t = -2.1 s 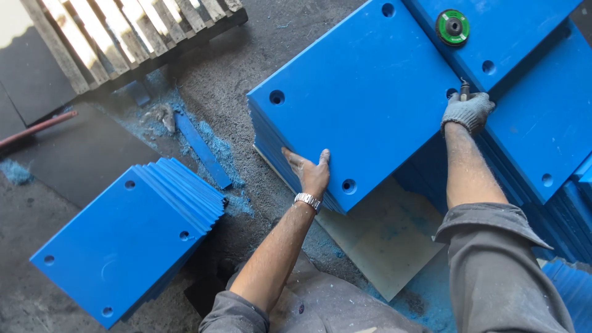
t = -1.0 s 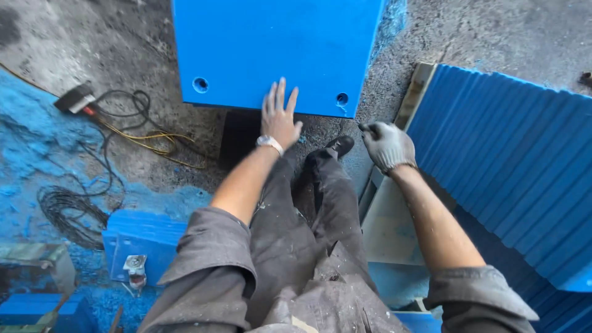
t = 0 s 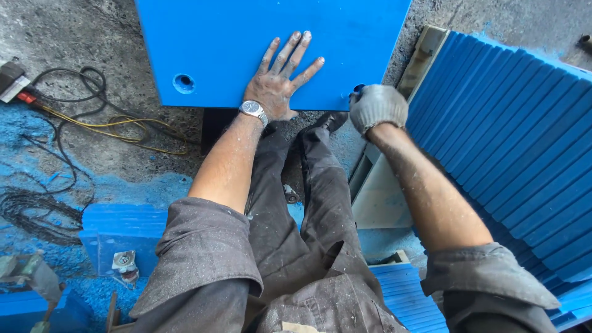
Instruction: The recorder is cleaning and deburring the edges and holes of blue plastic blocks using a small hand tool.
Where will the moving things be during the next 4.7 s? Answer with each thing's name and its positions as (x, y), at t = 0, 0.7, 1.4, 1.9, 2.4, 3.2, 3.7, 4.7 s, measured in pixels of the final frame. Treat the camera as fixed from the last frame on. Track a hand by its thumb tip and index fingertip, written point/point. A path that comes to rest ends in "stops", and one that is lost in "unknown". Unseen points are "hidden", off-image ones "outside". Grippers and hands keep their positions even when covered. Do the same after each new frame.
small deburring hand tool: (357, 92) (409, 18) outside outside outside outside outside (185, 2)
left hand: (297, 113)/(324, 64) (292, 136)/(314, 83) (285, 145)/(309, 96) (289, 142)/(316, 93) (222, 57)/(184, 31) (206, 41)/(165, 19) (206, 36)/(162, 15) (195, 9)/outside
right hand: (353, 95)/(363, 107) (405, 21)/(418, 23) outside outside outside outside outside (181, 4)/(203, 4)

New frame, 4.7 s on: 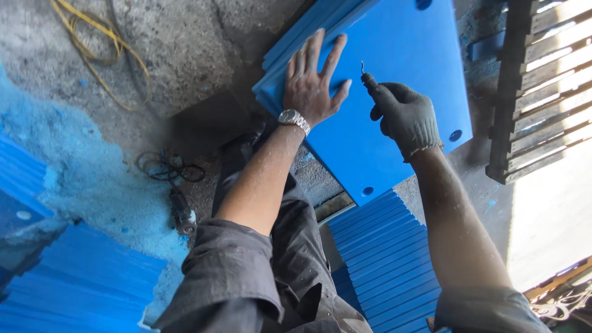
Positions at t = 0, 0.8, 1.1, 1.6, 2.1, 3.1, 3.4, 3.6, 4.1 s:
small deburring hand tool: (369, 81) (329, 63) (334, 85) (347, 63) (379, 95) (446, 75) (465, 70) (477, 66) (405, 210)
blue plastic plate with four holes: (379, 83) (379, 83) (379, 83) (379, 83) (379, 83) (409, 88) (408, 89) (417, 93) (372, 158)
left hand: (349, 79)/(339, 36) (318, 110)/(294, 46) (322, 106)/(298, 43) (329, 101)/(305, 41) (327, 84)/(320, 48) (295, 92)/(270, 75) (296, 97)/(274, 80) (296, 106)/(278, 90) (273, 200)/(255, 189)
right hand: (375, 85)/(374, 90) (335, 76)/(348, 65) (332, 89)/(345, 97) (342, 68)/(352, 74) (375, 102)/(375, 110) outside outside (462, 73)/(481, 68) (396, 206)/(395, 207)

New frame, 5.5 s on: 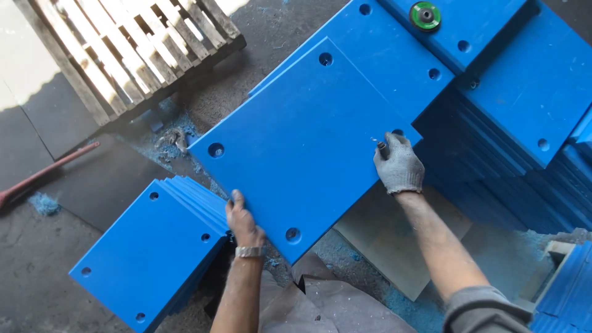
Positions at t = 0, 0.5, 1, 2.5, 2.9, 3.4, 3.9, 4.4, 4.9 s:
small deburring hand tool: (382, 148) (423, 87) (427, 80) (178, 269) (189, 263) (182, 259) (133, 249) (124, 237) (129, 242)
blue plastic plate with four holes: (305, 148) (360, 87) (352, 88) hidden hidden hidden hidden hidden hidden
left hand: (234, 191)/(237, 190) (307, 134)/(276, 136) (318, 137)/(280, 146) (193, 299)/(159, 281) (193, 297)/(159, 279) (191, 294)/(158, 280) (197, 305)/(165, 286) (201, 312)/(170, 292) (201, 310)/(170, 290)
right hand: (380, 147)/(388, 134) (418, 90)/(425, 79) (424, 84)/(429, 77) (180, 268)/(181, 263) (188, 268)/(195, 263) (180, 264)/(188, 258) (132, 253)/(141, 246) (123, 238)/(127, 227) (128, 243)/(135, 235)

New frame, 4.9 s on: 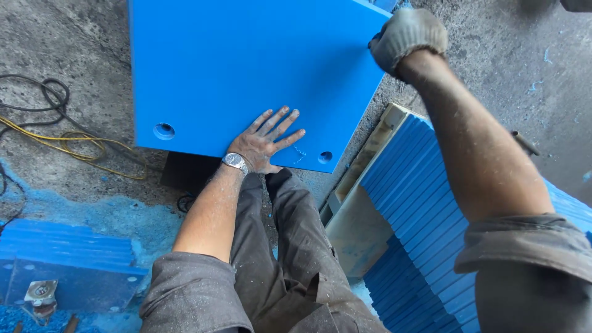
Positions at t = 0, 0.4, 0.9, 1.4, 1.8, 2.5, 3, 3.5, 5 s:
small deburring hand tool: (376, 39) (351, 48) outside outside outside outside (182, 59) (177, 24) (384, 123)
blue plastic plate with four holes: (254, 72) (254, 72) (254, 72) (254, 72) (254, 72) (254, 72) (254, 72) (254, 72) (331, 36)
left hand: (281, 176)/(305, 133) (288, 160)/(299, 121) (189, 51)/(151, 22) (196, 50)/(161, 20) (197, 47)/(160, 18) (193, 46)/(156, 17) (195, 72)/(129, 34) (203, 61)/(139, 28) (170, 47)/(168, 47)
right hand: (378, 42)/(390, 49) (348, 58)/(357, 61) outside outside outside outside (185, 62)/(194, 54) (184, 34)/(199, 25) (373, 128)/(377, 131)

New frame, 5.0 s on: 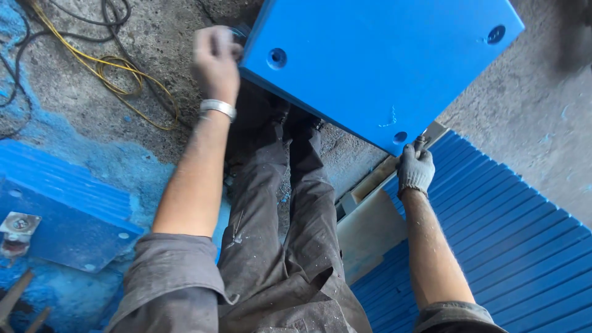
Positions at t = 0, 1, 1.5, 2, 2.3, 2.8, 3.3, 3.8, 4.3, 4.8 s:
small deburring hand tool: (420, 143) (365, 207) (322, 240) (328, 244) (351, 240) (341, 224) (401, 231) (351, 236) (303, 240) (330, 234)
blue plastic plate with four holes: (379, 51) (347, 126) (337, 179) (337, 205) (364, 204) (368, 204) (386, 224) (380, 232) (372, 231) (372, 230)
left hand: (233, 35)/(231, 35) (245, 119)/(231, 111) (308, 127)/(283, 133) (323, 173)/(301, 173) (341, 179)/(328, 172) (356, 188)/(346, 178) (366, 226)/(389, 219) (362, 235)/(386, 227) (363, 230)/(382, 221) (352, 206)/(347, 190)
right hand: (408, 147)/(411, 151) (355, 204)/(355, 206) (319, 240)/(316, 241) (327, 242)/(324, 242) (349, 237)/(346, 238) (343, 222)/(338, 220) (388, 232)/(392, 233) (340, 249)/(341, 247) (305, 242)/(304, 236) (334, 231)/(330, 229)

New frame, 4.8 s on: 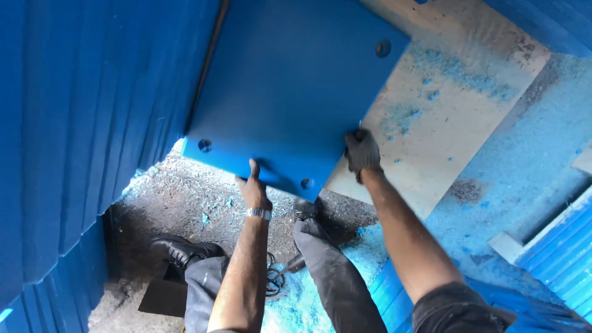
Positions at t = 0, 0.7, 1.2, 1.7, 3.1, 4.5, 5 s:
small deburring hand tool: (359, 134) (371, 122) (332, 151) (345, 152) outside outside outside
blue plastic plate with four holes: (291, 88) (296, 78) (295, 79) (273, 97) (351, 133) stops
left hand: (254, 158)/(244, 162) (263, 139)/(250, 142) (224, 120)/(206, 127) (231, 171)/(233, 167) outside outside outside
right hand: (347, 133)/(351, 135) (358, 121)/(363, 122) (321, 151)/(337, 145) (334, 160)/(352, 149) outside outside outside

